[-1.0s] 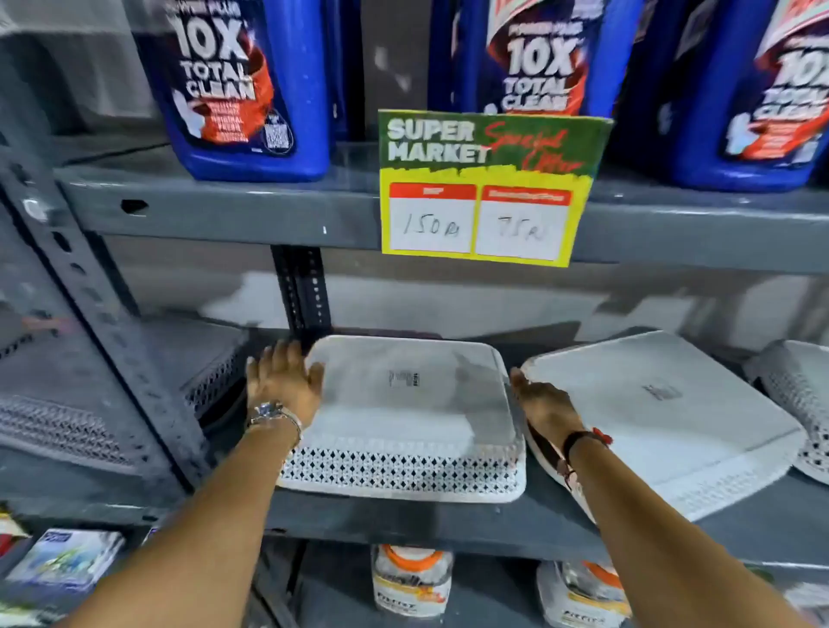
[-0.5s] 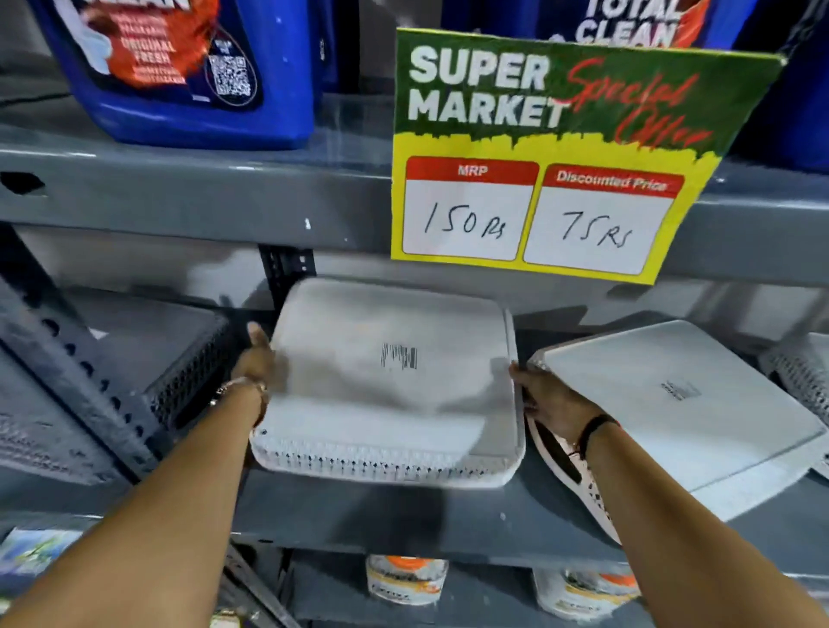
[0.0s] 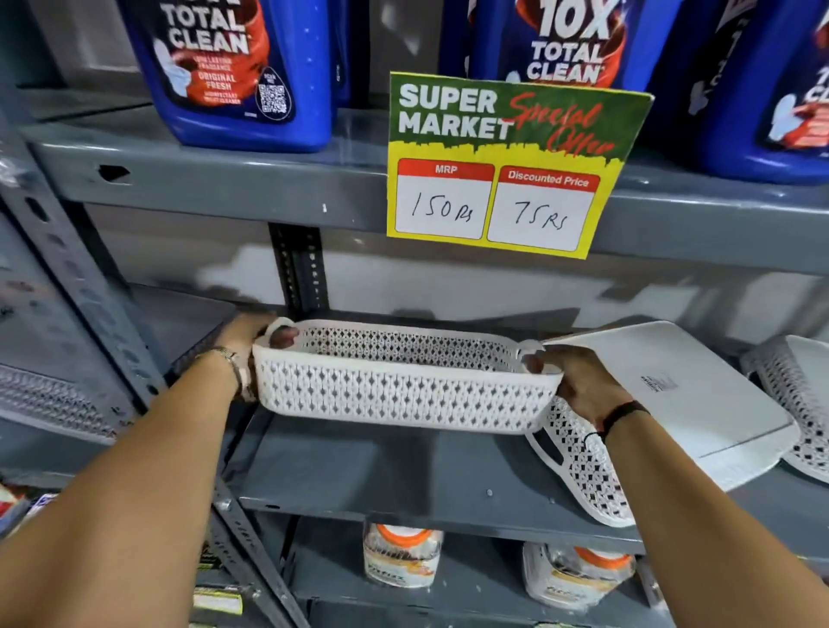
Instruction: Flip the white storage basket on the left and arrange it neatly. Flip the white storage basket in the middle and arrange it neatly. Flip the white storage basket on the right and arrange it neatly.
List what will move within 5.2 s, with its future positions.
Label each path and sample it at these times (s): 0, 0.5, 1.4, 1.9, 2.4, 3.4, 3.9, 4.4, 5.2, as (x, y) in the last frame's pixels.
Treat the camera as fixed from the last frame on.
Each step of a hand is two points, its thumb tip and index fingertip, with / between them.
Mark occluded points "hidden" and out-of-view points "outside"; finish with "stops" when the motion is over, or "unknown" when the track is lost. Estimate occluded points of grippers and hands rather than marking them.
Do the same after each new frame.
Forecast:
white perforated storage basket: (404, 377) (393, 414) (478, 409) stops
white perforated storage basket: (667, 414) (667, 414) (660, 420) (656, 422) (713, 389) (721, 444) (753, 442) stops
white perforated storage basket: (798, 401) (798, 401) (798, 401) (798, 401) (798, 401) (798, 401) outside outside outside
left hand: (265, 314)/(282, 339) (267, 392)/(268, 381) unknown
right hand: (527, 359)/(520, 354) (522, 425)/(521, 418) unknown

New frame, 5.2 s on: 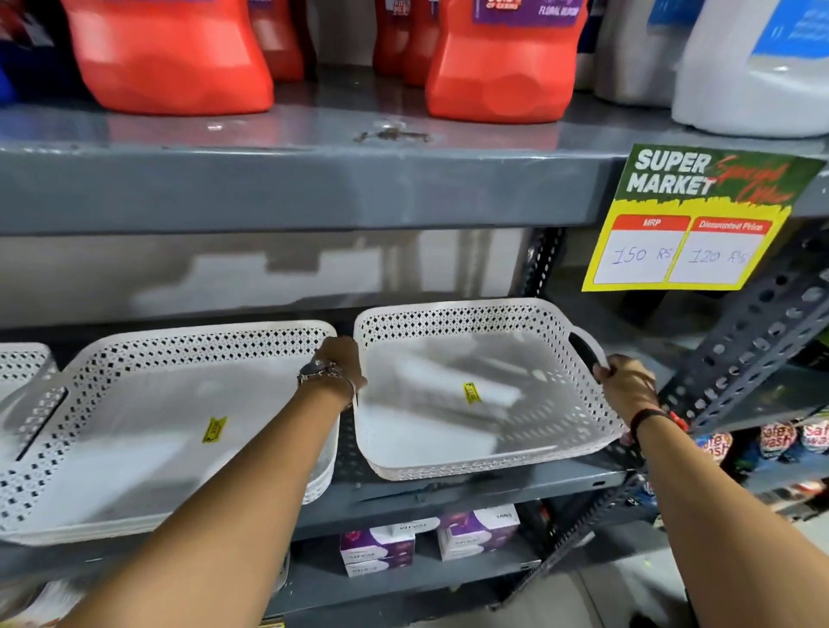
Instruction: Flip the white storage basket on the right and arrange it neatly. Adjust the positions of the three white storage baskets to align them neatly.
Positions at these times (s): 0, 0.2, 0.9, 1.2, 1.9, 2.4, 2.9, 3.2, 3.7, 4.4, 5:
white perforated storage basket: (181, 427) (181, 427) (162, 429) (157, 426) (178, 388) (172, 402) (155, 434) (149, 439) (152, 441) (153, 437) (159, 436)
left hand: (364, 377)/(343, 362) (355, 375)/(344, 358) (44, 394)/outside (41, 391)/(20, 373) (64, 383)/(70, 342) (53, 393)/(64, 350) (26, 419)/(39, 373) (22, 416)/(34, 374) (21, 410)/(38, 387) (24, 420)/(38, 381) (27, 419)/(43, 375)
right hand: (599, 368)/(600, 374) (593, 365)/(601, 377) (327, 366)/(356, 351) (332, 364)/(354, 339) (340, 353)/(340, 313) (344, 369)/(342, 324) (343, 392)/(343, 342) (346, 394)/(343, 343) (341, 379)/(345, 349) (332, 384)/(342, 345) (342, 389)/(351, 363)

